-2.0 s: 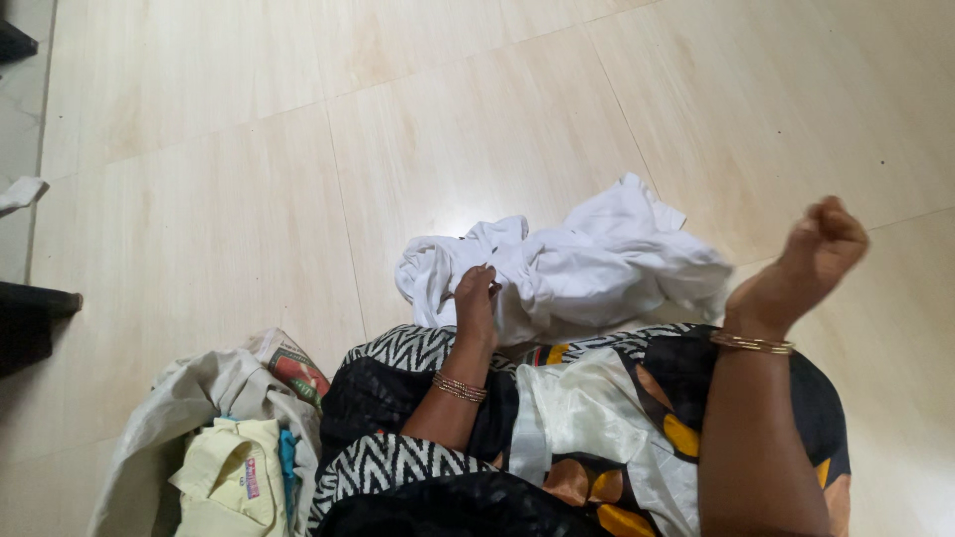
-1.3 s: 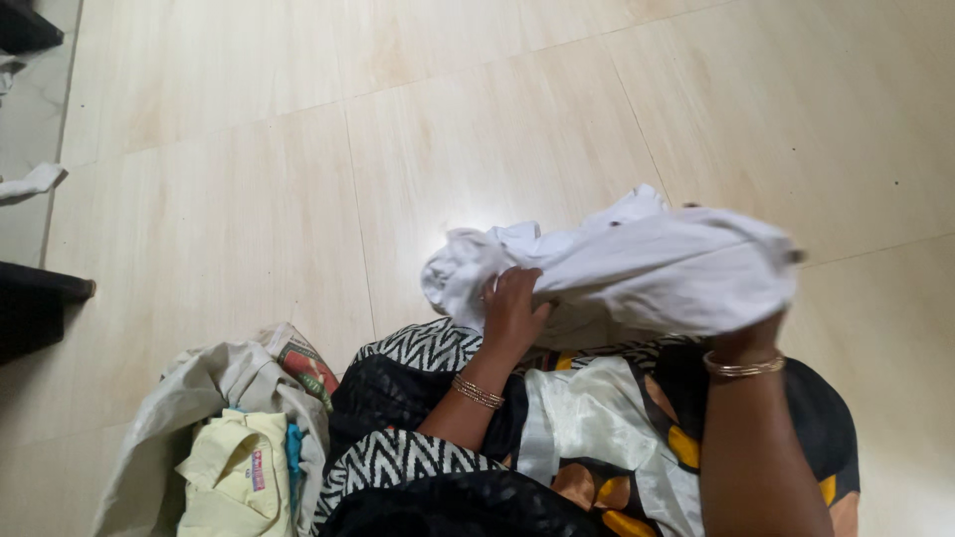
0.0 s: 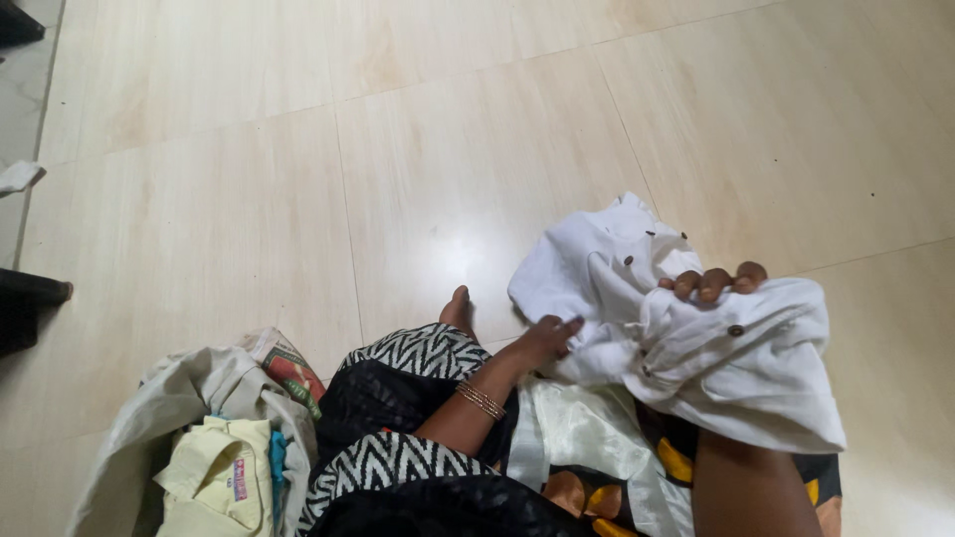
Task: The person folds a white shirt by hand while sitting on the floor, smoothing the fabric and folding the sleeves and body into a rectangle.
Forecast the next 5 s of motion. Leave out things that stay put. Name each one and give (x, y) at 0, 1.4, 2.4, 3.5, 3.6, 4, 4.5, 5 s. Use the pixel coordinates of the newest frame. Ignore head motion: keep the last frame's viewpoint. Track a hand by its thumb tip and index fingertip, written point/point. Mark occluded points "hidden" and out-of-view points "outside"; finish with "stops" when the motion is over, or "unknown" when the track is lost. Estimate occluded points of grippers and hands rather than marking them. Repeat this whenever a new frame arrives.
white shirt: (664, 321) (587, 266) (599, 270) (618, 307) (603, 296) (589, 291) (605, 290) (604, 291)
left hand: (582, 329)/(568, 331) (540, 316)/(563, 288) (510, 290)/(512, 273) (516, 293)/(517, 304) (502, 281)/(500, 287) (513, 293)/(514, 285) (544, 325)/(555, 345) (563, 338)/(565, 292)
right hand: (768, 314)/(745, 285) (589, 288)/(586, 256) (625, 272)/(630, 260) (767, 239)/(815, 201) (718, 240)/(755, 199) (598, 275)/(586, 256) (587, 299)/(565, 265) (564, 302)/(571, 264)

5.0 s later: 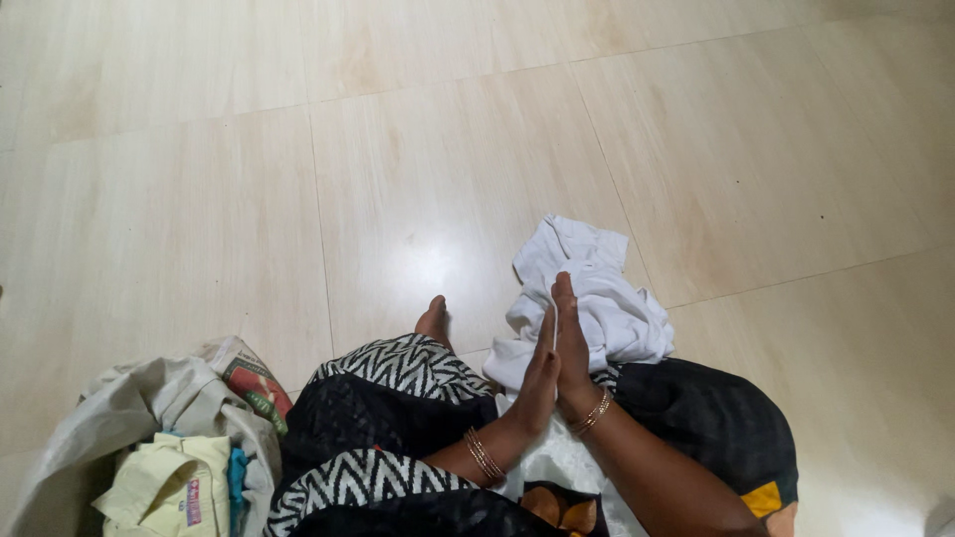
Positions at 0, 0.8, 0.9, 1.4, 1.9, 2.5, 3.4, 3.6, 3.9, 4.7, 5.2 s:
left hand: (548, 351)/(548, 306) (515, 333)/(499, 292) (513, 326)/(514, 306) (508, 302)/(494, 280) (532, 344)/(534, 338) (500, 316)/(501, 301) (562, 371)/(550, 328) (557, 352)/(542, 310) (514, 316)/(502, 284) (532, 325)/(522, 309) (589, 365)/(587, 317)
right hand: (548, 316)/(554, 279) (518, 363)/(513, 315) (530, 347)/(529, 301) (524, 355)/(519, 322) (549, 320)/(539, 293) (533, 352)/(536, 302) (580, 319)/(562, 277) (545, 325)/(554, 273) (532, 366)/(528, 309) (536, 374)/(534, 309) (611, 296)/(607, 260)

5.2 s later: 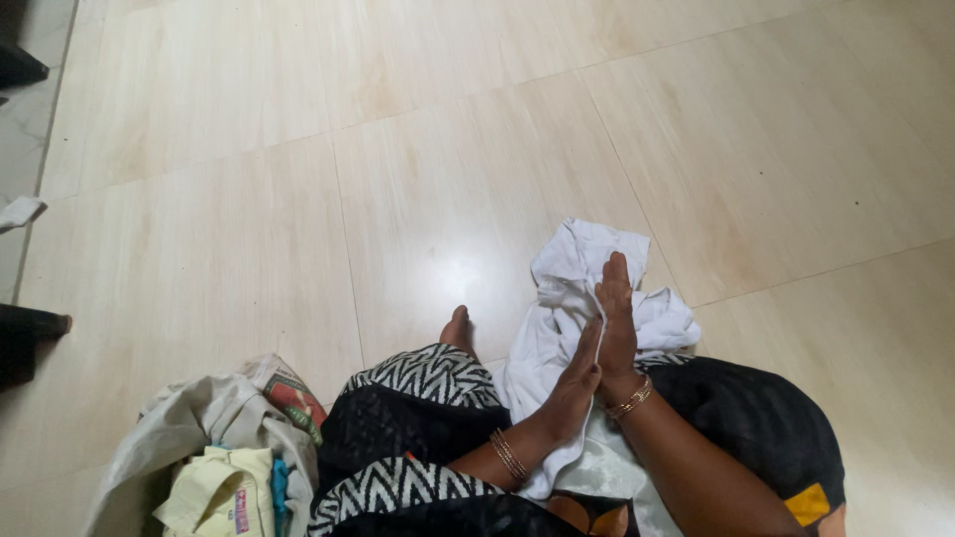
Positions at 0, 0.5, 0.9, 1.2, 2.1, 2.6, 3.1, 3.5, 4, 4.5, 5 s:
left hand: (598, 364)/(596, 317) (546, 328)/(542, 289) (540, 344)/(553, 294) (549, 346)/(560, 304) (568, 356)/(582, 323) (512, 335)/(507, 310) (494, 315)/(534, 286) (520, 329)/(566, 315) (479, 314)/(535, 287) (484, 320)/(532, 306) (496, 328)/(541, 312)
right hand: (619, 295)/(614, 259) (566, 353)/(557, 296) (553, 359)/(552, 300) (567, 347)/(569, 289) (607, 294)/(595, 260) (528, 387)/(516, 319) (500, 403)/(489, 339) (524, 354)/(529, 294) (515, 356)/(521, 296) (519, 341)/(526, 289) (529, 338)/(534, 286)

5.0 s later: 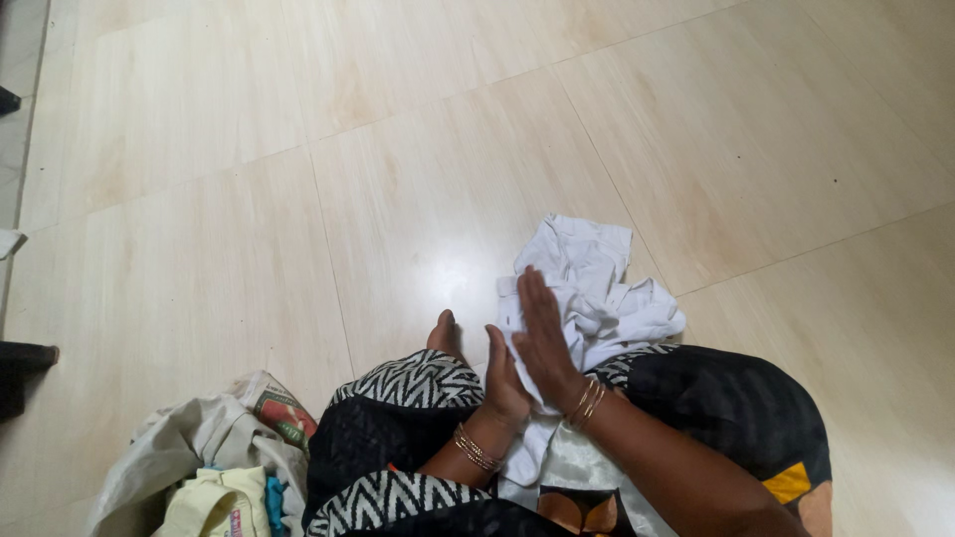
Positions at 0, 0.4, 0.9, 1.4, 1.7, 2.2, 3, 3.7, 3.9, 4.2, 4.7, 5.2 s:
left hand: (485, 328)/(530, 309) (528, 351)/(541, 309) (506, 337)/(520, 295) (480, 313)/(512, 286) (513, 332)/(545, 317) (501, 324)/(536, 317) (483, 325)/(525, 291) (512, 326)/(546, 305) (501, 323)/(542, 309) (488, 316)/(537, 299) (523, 331)/(525, 296) (535, 335)/(543, 323)
right hand: (515, 336)/(518, 283) (538, 322)/(543, 283) (496, 381)/(486, 330) (497, 362)/(499, 308) (535, 309)/(541, 269) (515, 320)/(516, 276) (475, 402)/(459, 359) (509, 352)/(491, 314) (505, 348)/(500, 299) (500, 358)/(486, 313) (544, 301)/(529, 283) (647, 249)/(642, 251)

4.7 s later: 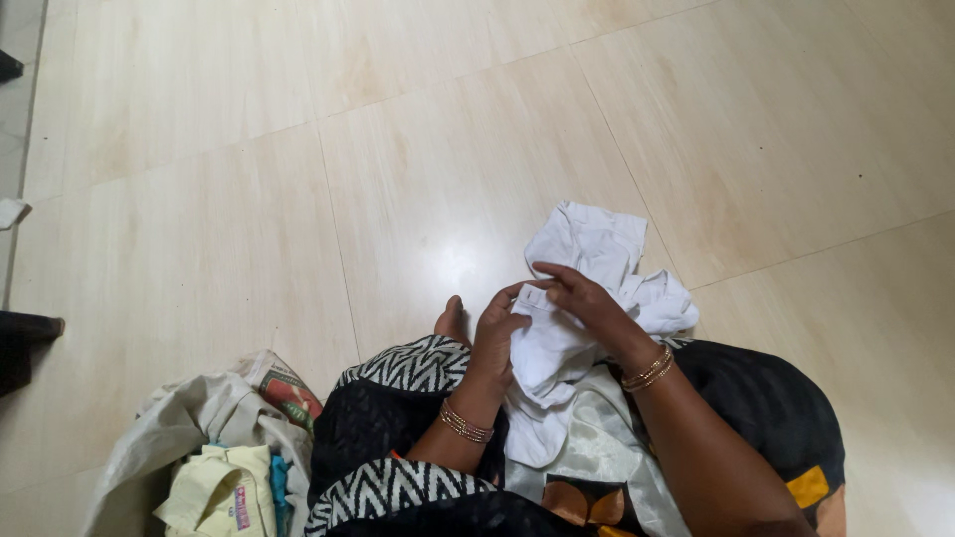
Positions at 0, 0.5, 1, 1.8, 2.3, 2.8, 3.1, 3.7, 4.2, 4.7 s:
white shirt: (586, 306) (586, 300) (581, 301) (591, 298) (593, 286) (608, 294) (597, 291) (587, 220) (560, 274) (600, 289)
left hand: (530, 322)/(533, 287) (542, 326)/(551, 315) (578, 350)/(561, 319) (537, 311)/(539, 297) (576, 352)/(554, 299) (592, 389)/(569, 345) (580, 371)/(564, 343) (457, 260)/(448, 228) (555, 370)/(554, 328) (485, 311)/(485, 290)
right hand: (553, 292)/(538, 273) (661, 241)/(655, 244) (639, 250)/(631, 228) (577, 375)/(546, 338) (557, 310)/(548, 294) (614, 310)/(628, 264) (605, 345)/(621, 306) (744, 223)/(767, 197) (577, 352)/(568, 338) (813, 344)/(808, 339)

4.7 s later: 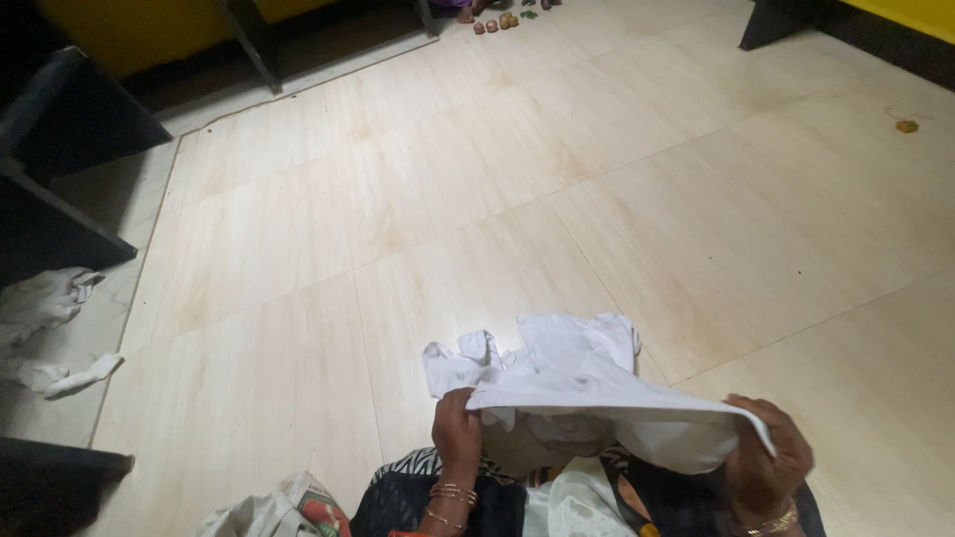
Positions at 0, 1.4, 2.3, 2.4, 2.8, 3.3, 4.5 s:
white shirt: (564, 380) (538, 357) (538, 394) (543, 399) (549, 402) (546, 389) (535, 395)
left hand: (472, 411)/(471, 391) (518, 429)/(512, 429) (558, 495)/(555, 491) (561, 501)/(557, 496) (558, 495)/(552, 490) (552, 480)/(548, 474) (445, 385)/(449, 394)
right hand: (738, 411)/(735, 407) (572, 429)/(568, 411) (552, 495)/(547, 484) (555, 495)/(549, 485) (566, 492)/(554, 482) (579, 402)/(575, 386) (631, 360)/(624, 360)

